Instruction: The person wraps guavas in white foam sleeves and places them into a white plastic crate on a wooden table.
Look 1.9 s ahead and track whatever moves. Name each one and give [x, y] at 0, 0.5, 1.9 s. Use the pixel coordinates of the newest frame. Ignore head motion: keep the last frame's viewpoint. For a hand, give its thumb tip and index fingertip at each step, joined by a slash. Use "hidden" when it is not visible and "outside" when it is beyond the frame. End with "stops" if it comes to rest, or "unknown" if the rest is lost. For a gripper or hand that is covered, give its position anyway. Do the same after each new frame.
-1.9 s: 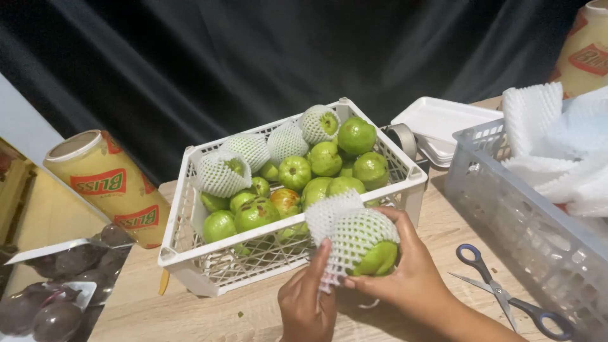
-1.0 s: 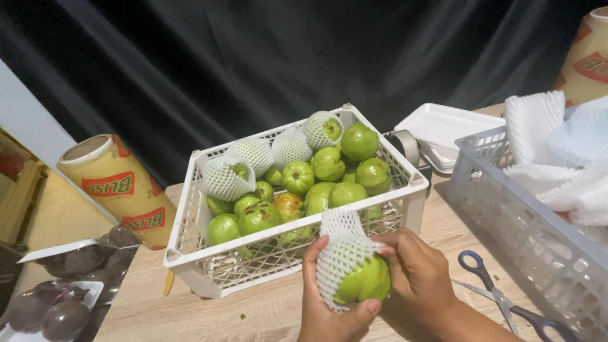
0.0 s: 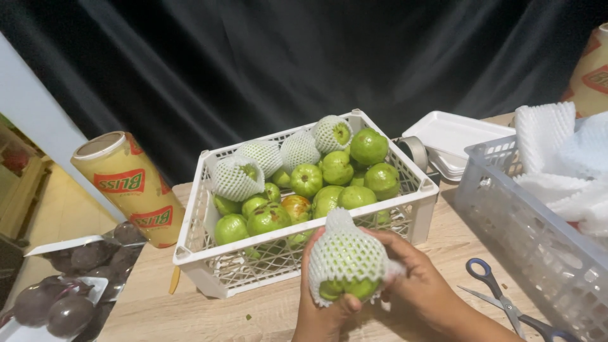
green guava: [348, 269] [342, 270] [379, 263]
white foam net sleeve: [347, 255] [343, 259] [375, 259]
left hand: [363, 302]/[326, 229] [366, 291]/[312, 242] [349, 295]/[307, 234]
right hand: [376, 277]/[359, 240] [389, 271]/[380, 253] [395, 286]/[384, 218]

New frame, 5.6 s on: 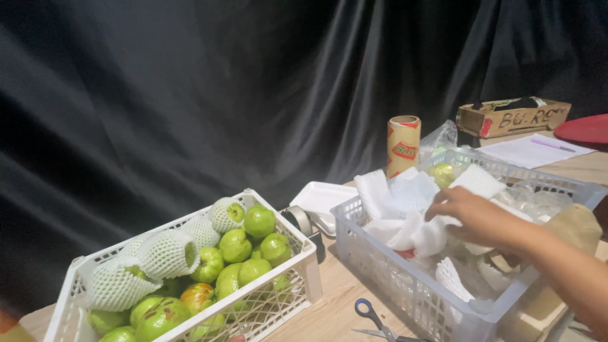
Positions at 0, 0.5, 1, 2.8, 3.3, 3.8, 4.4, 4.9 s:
green guava with brown spots: [163, 318] [163, 318] [163, 318] [220, 319] [291, 322] outside outside outside
white foam net sleeve: [421, 233] [406, 211] [373, 270] outside outside outside outside [241, 337]
right hand: [448, 225]/[430, 220] [443, 192]/[435, 184] [413, 240]/[396, 237] [215, 331]/outside [298, 315]/[287, 292] outside outside [277, 317]/outside

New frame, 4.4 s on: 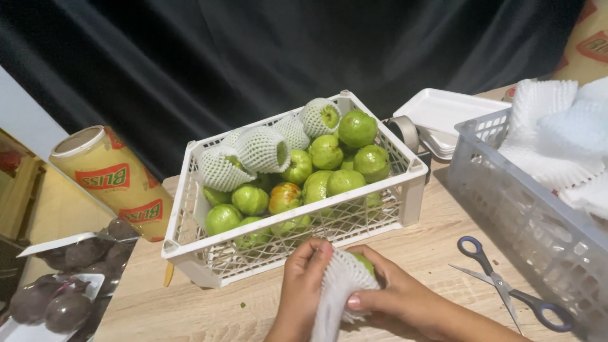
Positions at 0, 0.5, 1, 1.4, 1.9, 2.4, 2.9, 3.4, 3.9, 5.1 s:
green guava with brown spots: [353, 281] [350, 261] [351, 266] [357, 255] [359, 260] [361, 257] [363, 257] [359, 256] [357, 254] [340, 247]
white foam net sleeve: [339, 290] [332, 241] [324, 239] [338, 220] [340, 222] [341, 223] [343, 237] [347, 238] [351, 231] [341, 243]
right hand: [349, 305]/[337, 263] [372, 233]/[330, 265] [342, 310]/[347, 230] [364, 289]/[361, 218] [380, 261]/[363, 234] [352, 294]/[360, 224] [352, 284]/[355, 220] [375, 262]/[356, 225] [367, 265]/[358, 218] [371, 288]/[362, 267]

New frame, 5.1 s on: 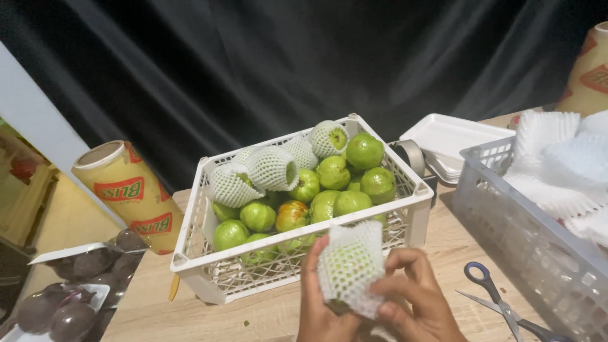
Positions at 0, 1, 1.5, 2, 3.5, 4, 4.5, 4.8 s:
green guava with brown spots: [350, 270] [383, 267] [377, 298] [391, 300] [350, 278] [354, 277] [372, 290] [387, 293]
white foam net sleeve: [351, 266] [380, 264] [374, 296] [386, 299] [348, 281] [351, 276] [370, 289] [388, 295]
left hand: [374, 307]/[325, 241] [356, 301]/[342, 311] [321, 289]/[323, 244] [332, 290]/[339, 282] [326, 290]/[352, 251] [339, 296]/[345, 256] [376, 315]/[328, 269] [389, 324]/[351, 265]
right hand: [382, 313]/[372, 291] [382, 297]/[388, 238] outside/[379, 266] [397, 318]/[375, 258] [378, 329]/[364, 264] [373, 324]/[366, 254] [406, 262]/[375, 244] [400, 252]/[359, 266]

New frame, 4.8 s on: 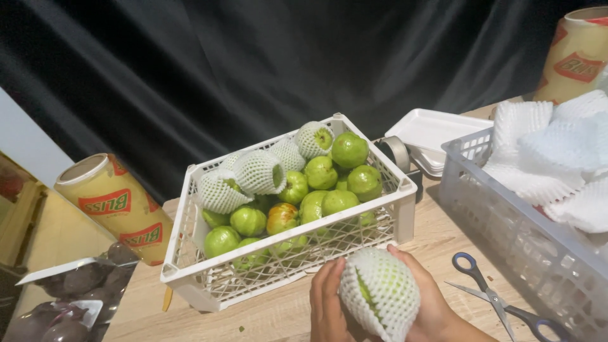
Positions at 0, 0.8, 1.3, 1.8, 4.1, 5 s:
green guava with brown spots: [379, 289] [358, 301] [344, 299] [351, 314] [231, 220] [203, 227]
white foam net sleeve: [380, 292] [358, 301] [342, 299] [349, 314] [228, 221] [202, 225]
smooth green guava: [221, 242] [221, 242] [221, 242] [221, 242] [221, 242] [218, 230]
left hand: [381, 320]/[342, 263] [318, 277]/[333, 270] [320, 274]/[339, 278] [323, 279]/[335, 277] unknown
right hand: [391, 247]/[352, 264] [374, 267]/[377, 280] [357, 307]/[358, 287] outside/[342, 288] [247, 223]/[244, 187] [211, 236]/[218, 229]

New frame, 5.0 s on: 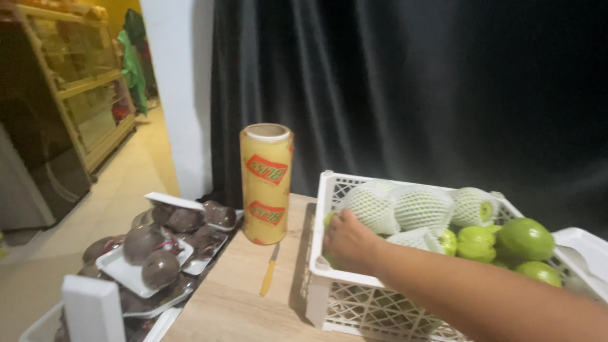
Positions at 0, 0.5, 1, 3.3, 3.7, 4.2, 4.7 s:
smooth green guava: [337, 249] [337, 248] [342, 242] hidden outside outside outside

